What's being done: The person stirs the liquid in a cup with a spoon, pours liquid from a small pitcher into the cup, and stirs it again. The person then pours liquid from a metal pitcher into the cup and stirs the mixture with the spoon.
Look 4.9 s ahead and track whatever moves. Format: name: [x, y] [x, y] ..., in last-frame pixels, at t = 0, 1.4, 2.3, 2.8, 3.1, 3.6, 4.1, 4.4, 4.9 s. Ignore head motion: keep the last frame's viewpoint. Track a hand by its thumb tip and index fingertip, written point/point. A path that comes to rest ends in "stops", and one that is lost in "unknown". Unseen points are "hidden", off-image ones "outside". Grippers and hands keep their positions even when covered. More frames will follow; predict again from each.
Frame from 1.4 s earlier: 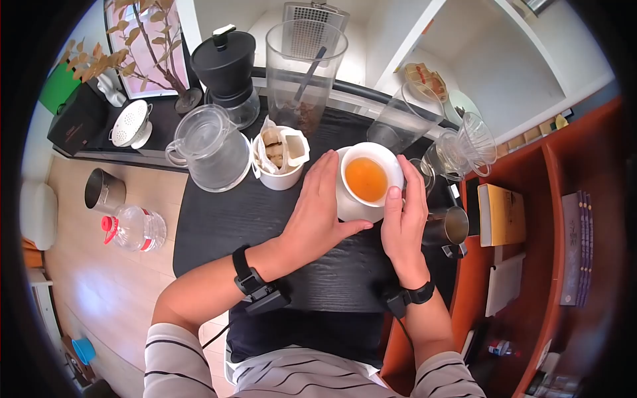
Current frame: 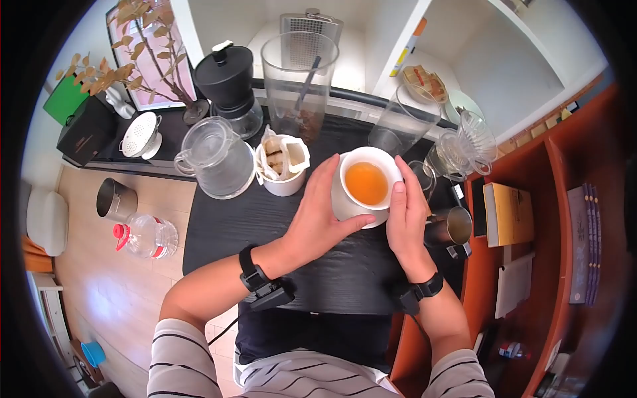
right hand: [398, 182]/[398, 159] [428, 180]/[435, 161] [429, 184]/[439, 169] [393, 192]/[402, 170] [394, 190]/[405, 168] [449, 190]/[468, 173] [472, 189]/[479, 188] [450, 199]/[461, 195] [461, 183]/[468, 183]

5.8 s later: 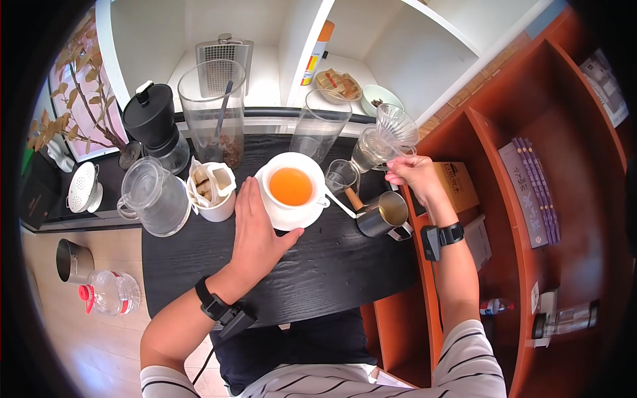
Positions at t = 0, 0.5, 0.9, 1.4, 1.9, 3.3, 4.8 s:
tall empty glass: [320, 126] [320, 126] [320, 126] [320, 126] [315, 130] [341, 129] [341, 129]
white mug with drip filter bag: [212, 190] [212, 190] [212, 190] [212, 190] [212, 190] [206, 193] [201, 235]
right hand: [389, 163]/[386, 161] [394, 156]/[391, 155] [397, 155]/[393, 156] [398, 152]/[405, 152] [304, 124]/[332, 93] [218, 218]/[204, 156] [229, 140]/[279, 72]

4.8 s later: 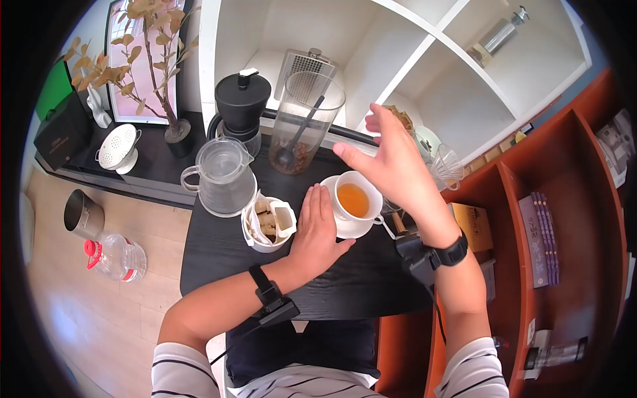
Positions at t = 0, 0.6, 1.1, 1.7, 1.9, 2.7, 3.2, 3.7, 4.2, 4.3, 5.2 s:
white teacup: [356, 198] [356, 198] [356, 198] [355, 198] [352, 194] [350, 188] stops
white saucer: [349, 224] [349, 224] [349, 224] [346, 222] [344, 219] [342, 214] [337, 212] stops
white spoon: [387, 228] [387, 228] [387, 228] [387, 228] [387, 228] [387, 228] [387, 228] [387, 228] [387, 228] [387, 228] [361, 225]
right hand: [334, 149]/[377, 105] [283, 114]/[329, 71] [351, 124]/[384, 93] [367, 233]/[363, 225] [364, 229]/[356, 223] [363, 222]/[357, 210] [362, 214]/[373, 199] [358, 214]/[372, 195] [363, 223]/[376, 202] [369, 223]/[380, 209] [364, 246]/[370, 248]

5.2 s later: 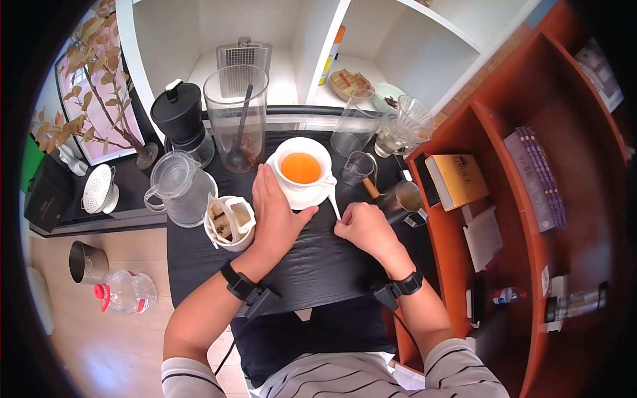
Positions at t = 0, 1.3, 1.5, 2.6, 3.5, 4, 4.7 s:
small glass pitcher with wooden handle: [359, 168] [359, 168] [359, 168] [358, 191] [330, 241] stops
metal gooseneck pitcher: [401, 201] [401, 201] [401, 201] [401, 201] [401, 201] [390, 187] [382, 180]
right hand: [340, 222]/[347, 222] [351, 212]/[358, 206] [359, 199]/[372, 194] [369, 218]/[376, 213] [419, 226]/[428, 221] [413, 192]/[406, 204] [405, 185]/[401, 191]

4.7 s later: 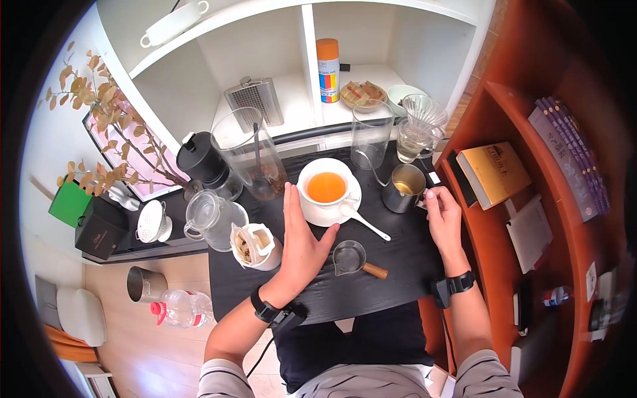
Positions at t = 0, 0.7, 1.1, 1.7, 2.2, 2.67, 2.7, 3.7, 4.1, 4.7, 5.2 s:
white mug with drip filter bag: [256, 246] [256, 246] [260, 236] [264, 219] stops
left hand: [335, 226]/[295, 184] [270, 276]/[233, 255] [276, 257]/[250, 248] [274, 256]/[250, 245] [318, 240]/[321, 230] [324, 231]/[329, 225] [325, 231]/[330, 225] [332, 232]/[319, 208] [329, 230]/[297, 196] [320, 221]/[293, 190] [310, 218]/[291, 188]
right hand: [427, 191]/[426, 197] [431, 190]/[425, 198] [430, 190]/[426, 197] [426, 192]/[427, 197] [427, 191]/[428, 197] [426, 193]/[429, 197] [426, 193]/[429, 197] [428, 167]/[426, 174] stops

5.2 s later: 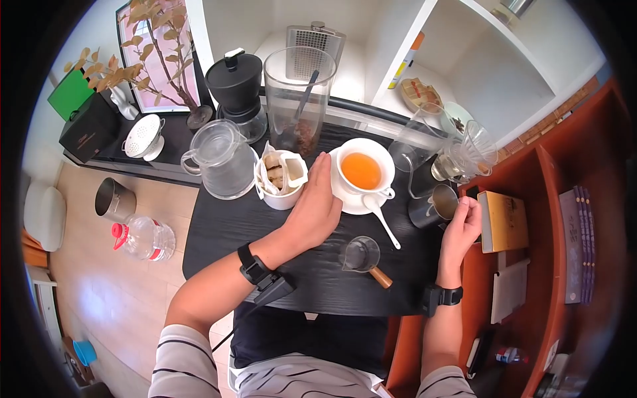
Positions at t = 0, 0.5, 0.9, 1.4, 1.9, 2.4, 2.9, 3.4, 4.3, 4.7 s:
white spoon: [382, 220] [382, 220] [383, 219] [384, 216] [396, 185] [384, 170] [383, 170] [380, 173] [384, 165] [388, 181]
right hand: [465, 197]/[460, 201] [467, 202]/[466, 201] [395, 234]/[400, 226] [388, 237]/[393, 234] [418, 192]/[419, 188] [388, 162]/[391, 162] [397, 157]/[394, 154] [393, 159]/[388, 160] [400, 161]/[395, 157] [401, 174]/[397, 170]

